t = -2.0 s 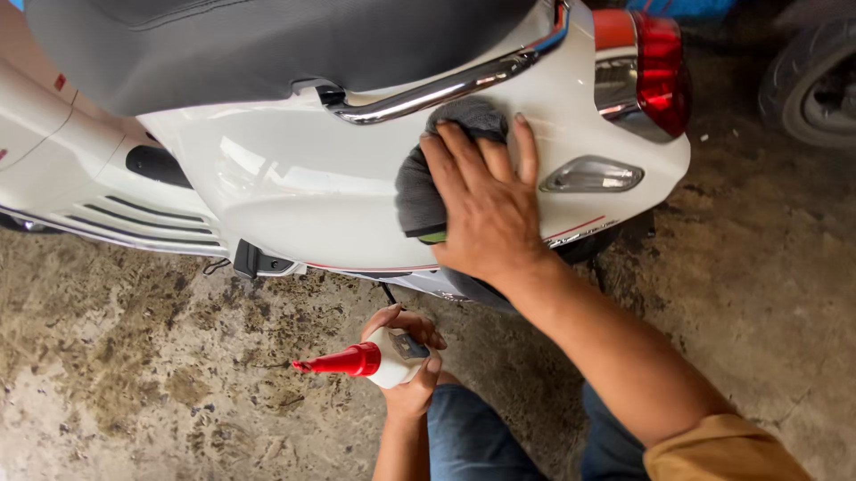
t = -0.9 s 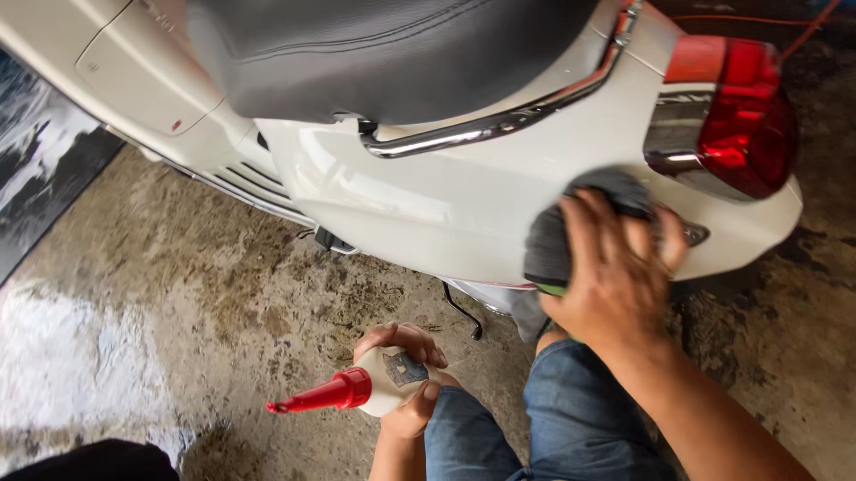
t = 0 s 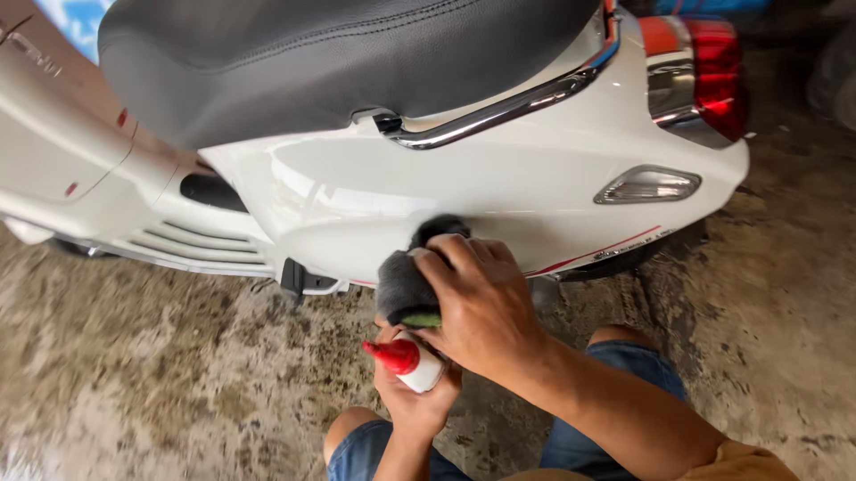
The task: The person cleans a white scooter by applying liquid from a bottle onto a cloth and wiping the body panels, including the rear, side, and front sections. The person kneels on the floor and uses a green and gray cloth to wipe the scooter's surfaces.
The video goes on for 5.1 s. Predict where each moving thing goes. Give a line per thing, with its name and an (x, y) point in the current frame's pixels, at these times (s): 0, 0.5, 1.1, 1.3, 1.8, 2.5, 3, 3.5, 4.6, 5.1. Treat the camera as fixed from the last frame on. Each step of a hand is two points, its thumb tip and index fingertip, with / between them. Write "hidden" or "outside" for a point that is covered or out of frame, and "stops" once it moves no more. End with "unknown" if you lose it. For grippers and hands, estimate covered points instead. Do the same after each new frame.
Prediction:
green and gray cloth: (415, 278) (492, 391) (459, 208) (657, 194) (646, 218) (717, 226) (451, 198) (314, 268) (374, 256) (465, 218)
white squeeze bottle with red nozzle: (409, 363) (378, 353) (290, 358) (306, 355) (325, 355) (328, 369) (277, 366) (194, 451) (269, 416) (294, 391)
left hand: (457, 357)/(416, 318) (422, 374)/(401, 306) (362, 359)/(322, 305) (374, 357)/(334, 302) (391, 359)/(349, 301) (400, 379)/(364, 316) (341, 357)/(298, 310) (268, 426)/(211, 387) (336, 414)/(286, 359) (346, 391)/(314, 346)
right hand: (407, 332)/(424, 255) (566, 349)/(528, 322) (386, 256)/(413, 217) (604, 201)/(652, 169) (596, 225)/(649, 195) (707, 206)/(713, 197) (364, 211)/(394, 176) (294, 284)/(290, 249) (355, 286)/(350, 249) (432, 258)/(441, 217)

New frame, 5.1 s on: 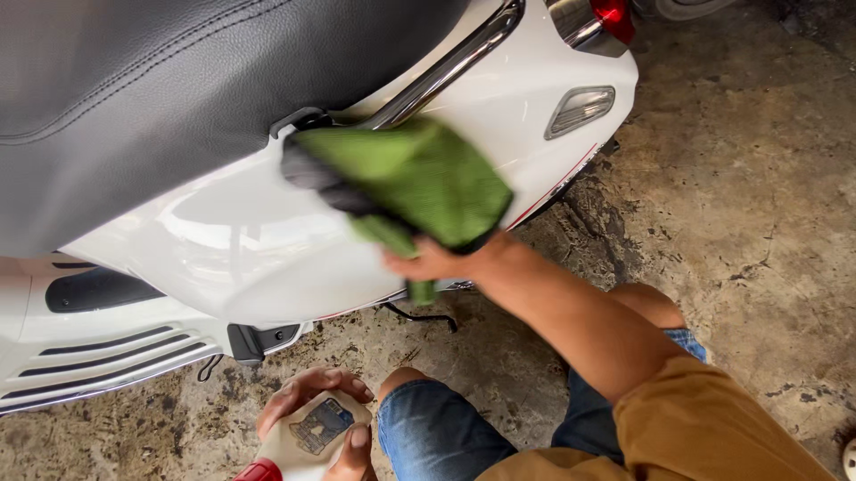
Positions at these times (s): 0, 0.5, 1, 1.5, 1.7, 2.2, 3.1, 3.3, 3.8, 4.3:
green and gray cloth: (408, 187) (486, 131) (468, 139) (463, 145) (604, 114) (534, 228) (392, 224) (474, 162) (468, 213) (411, 250)
white squeeze bottle with red nozzle: (302, 444) (323, 418) (362, 394) (370, 388) (354, 400) (330, 442) (295, 422) (244, 479) outside outside
left hand: (359, 414)/(302, 386) (373, 388)/(331, 357) (409, 361)/(358, 324) (416, 365)/(356, 325) (408, 378)/(346, 338) (396, 417)/(329, 378) (366, 401)/(304, 359) (312, 430)/(242, 411) (340, 445)/(246, 442) (321, 435)/(228, 428)
right hand: (389, 241)/(383, 195) (426, 228)/(446, 176) (411, 242)/(425, 187) (430, 241)/(446, 197) (560, 141)/(560, 124) (509, 226)/(509, 216) (355, 303)/(357, 266) (404, 213)/(438, 169) (377, 261)/(383, 226) (359, 302)/(349, 284)

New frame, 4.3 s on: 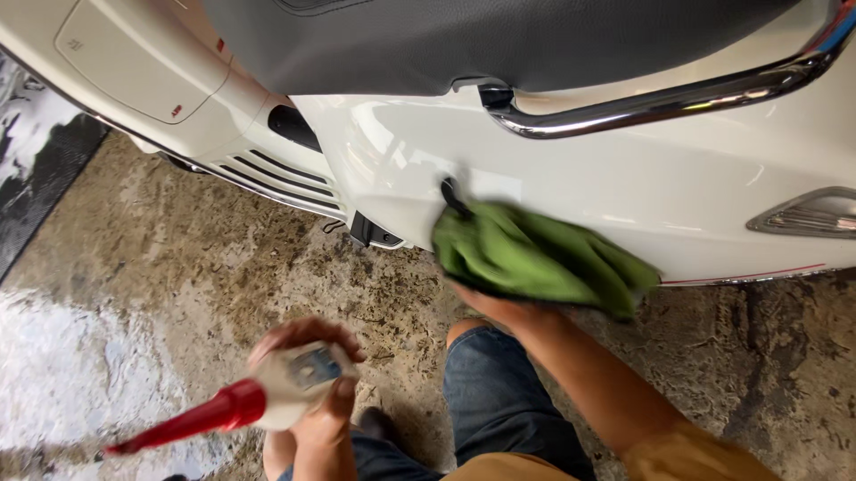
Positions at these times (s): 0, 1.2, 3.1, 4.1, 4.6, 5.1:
green and gray cloth: (535, 257) (417, 203) (464, 263) (468, 340) (466, 345) (616, 432)
white squeeze bottle with red nozzle: (274, 393) (243, 264) (247, 275) (394, 312) (368, 280) (440, 350)
left hand: (350, 378)/(296, 326) (292, 277)/(268, 226) (284, 312)/(283, 248) (411, 357)/(429, 306) (374, 341)/(405, 296) (410, 373)/(456, 331)
right hand: (459, 271)/(460, 251) (390, 244)/(397, 217) (458, 260)/(502, 252) (471, 333)/(465, 320) (478, 321)/(464, 303) (600, 435)/(604, 418)

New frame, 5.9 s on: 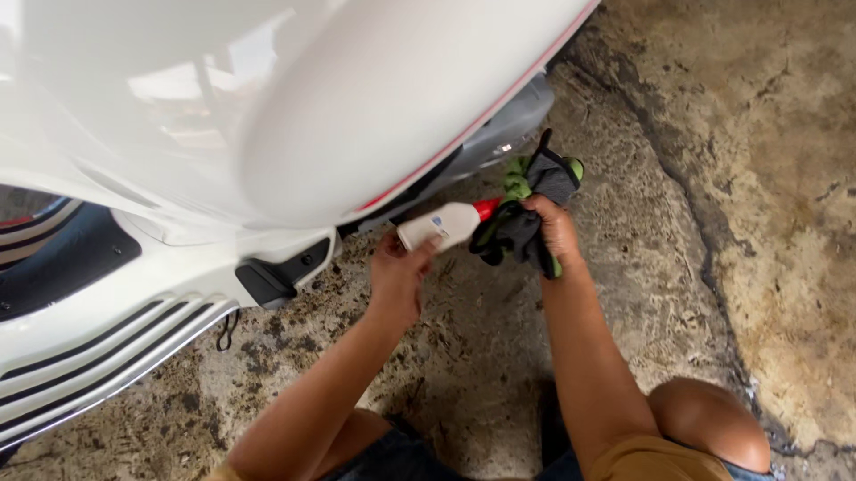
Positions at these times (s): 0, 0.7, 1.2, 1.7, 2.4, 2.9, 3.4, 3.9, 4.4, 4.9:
green and gray cloth: (526, 207) (483, 237) (478, 234) (458, 236) (427, 196) (386, 234) (459, 183) (473, 176) (366, 246) (384, 233)
white squeeze bottle with red nozzle: (451, 223) (399, 231) (396, 234) (379, 250) (312, 302) (309, 290) (275, 308) (252, 297) (252, 314) (288, 286)
left hand: (438, 241)/(413, 226) (394, 234)/(374, 217) (407, 241)/(386, 223) (364, 251)/(366, 248) (286, 305)/(301, 289) (266, 300)/(288, 277) (237, 314)/(261, 275) (212, 310)/(240, 275) (212, 323)/(249, 283) (239, 305)/(264, 261)
right hand: (525, 199)/(515, 194) (485, 224)/(477, 220) (483, 224)/(474, 220) (467, 223)/(455, 216) (412, 197)/(427, 181) (390, 209)/(406, 197) (424, 198)/(444, 179) (464, 180)/(464, 174) (364, 241)/(372, 225) (381, 229)/(409, 185)

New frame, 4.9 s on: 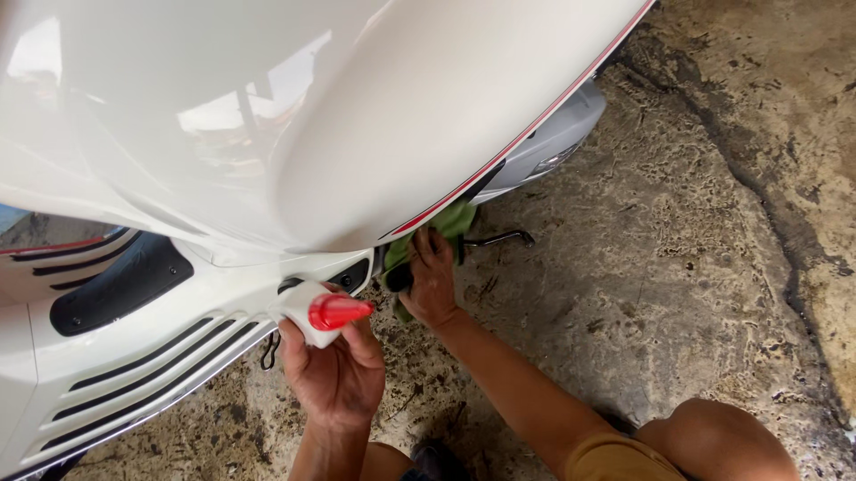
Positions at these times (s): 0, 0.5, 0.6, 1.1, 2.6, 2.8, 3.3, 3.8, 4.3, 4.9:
green and gray cloth: (421, 251) (494, 206) (544, 156) (503, 200) (544, 137) (550, 129) (552, 116) (575, 133) (551, 177) (579, 121)
white squeeze bottle with red nozzle: (321, 311) (354, 327) (344, 345) (339, 326) (316, 364) (314, 367) (348, 345) (344, 359) (338, 344) (392, 321)
left hand: (272, 331)/(298, 286) (312, 333)/(344, 294) (305, 348)/(340, 306) (308, 337)/(336, 296) (279, 366)/(323, 325) (275, 364)/(321, 323) (312, 353)/(350, 311) (308, 362)/(350, 325) (306, 347)/(345, 314) (356, 325)/(388, 297)
right hand: (418, 246)/(446, 201) (462, 224)/(477, 186) (489, 199)/(503, 171) (520, 184)/(522, 160) (519, 171)/(544, 119) (527, 162)/(553, 112) (560, 130)/(570, 89) (562, 141)/(585, 121) (530, 176)/(569, 157) (564, 131)/(575, 104)

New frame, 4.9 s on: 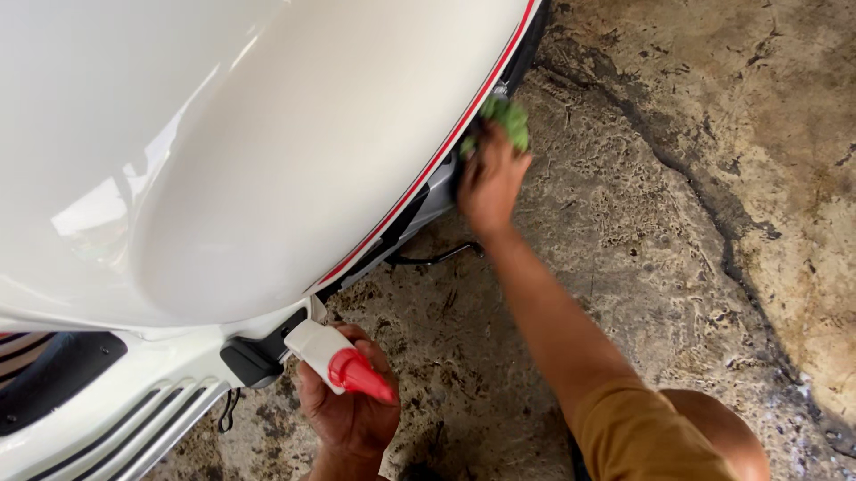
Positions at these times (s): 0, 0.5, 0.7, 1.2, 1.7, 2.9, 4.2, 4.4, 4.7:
green and gray cloth: (495, 131) (505, 141) (498, 138) (427, 235) (400, 256) (450, 194) (427, 236) (461, 208) (455, 212)
white squeeze bottle with red nozzle: (334, 358) (343, 376) (340, 362) (325, 370) (328, 353) (315, 348) (331, 350) (297, 378) (321, 360)
left hand: (296, 370)/(329, 334) (306, 382)/(335, 339) (307, 376)/(334, 336) (290, 379)/(313, 343) (291, 364)/(315, 328) (278, 365)/(313, 325) (291, 366)/(326, 332) (267, 389)/(304, 346) (283, 371)/(311, 335)
right hand: (483, 142)/(489, 115) (495, 122)/(497, 106) (497, 119)/(497, 109) (468, 191)/(441, 189) (424, 229)/(412, 217) (456, 196)/(448, 169) (428, 225)/(436, 208) (441, 228)/(446, 203) (433, 224)/(439, 210)

